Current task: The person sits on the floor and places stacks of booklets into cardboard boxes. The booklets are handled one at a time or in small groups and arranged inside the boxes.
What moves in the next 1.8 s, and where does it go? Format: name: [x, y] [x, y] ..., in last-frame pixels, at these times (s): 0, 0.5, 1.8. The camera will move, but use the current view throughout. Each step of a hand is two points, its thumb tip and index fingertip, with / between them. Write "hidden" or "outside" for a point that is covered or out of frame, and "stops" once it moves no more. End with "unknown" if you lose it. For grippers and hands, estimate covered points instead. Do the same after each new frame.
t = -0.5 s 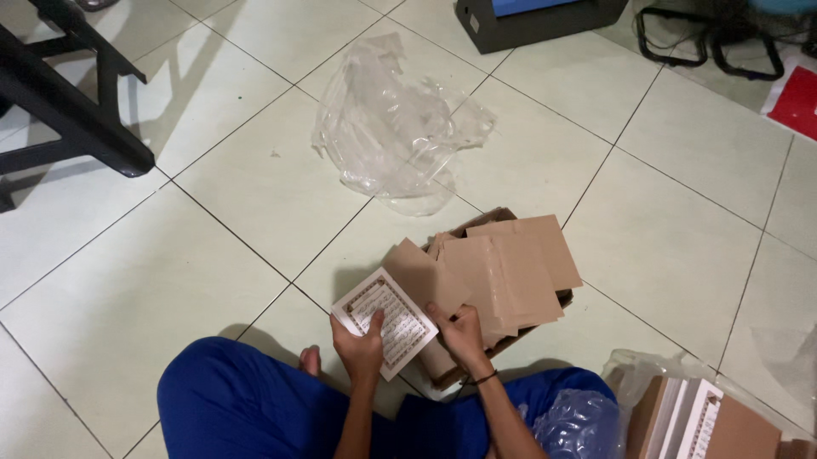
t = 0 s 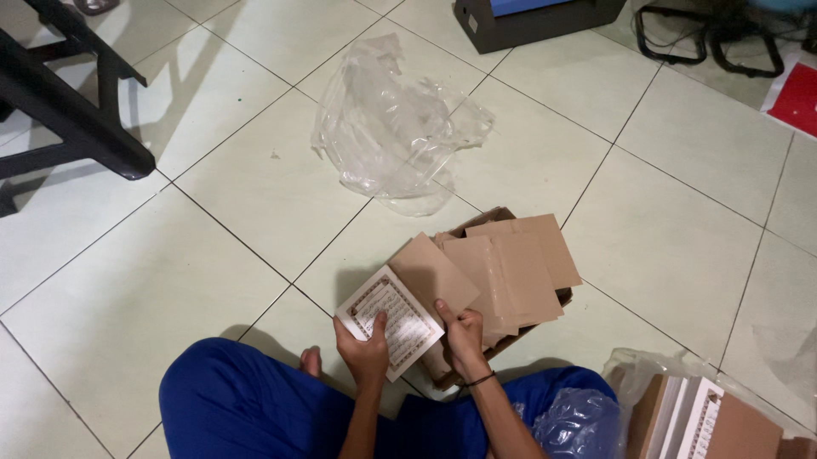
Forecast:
white booklet stack with ornate border: [389, 323] [392, 321] [441, 367]
brown cardboard sheet: [433, 275] [445, 274] [452, 306]
left hand: [384, 320]/[357, 311] [387, 325]/[361, 312] [438, 359]/[441, 362]
right hand: [438, 308]/[453, 331] [438, 310]/[438, 307] [481, 315]/[449, 315]

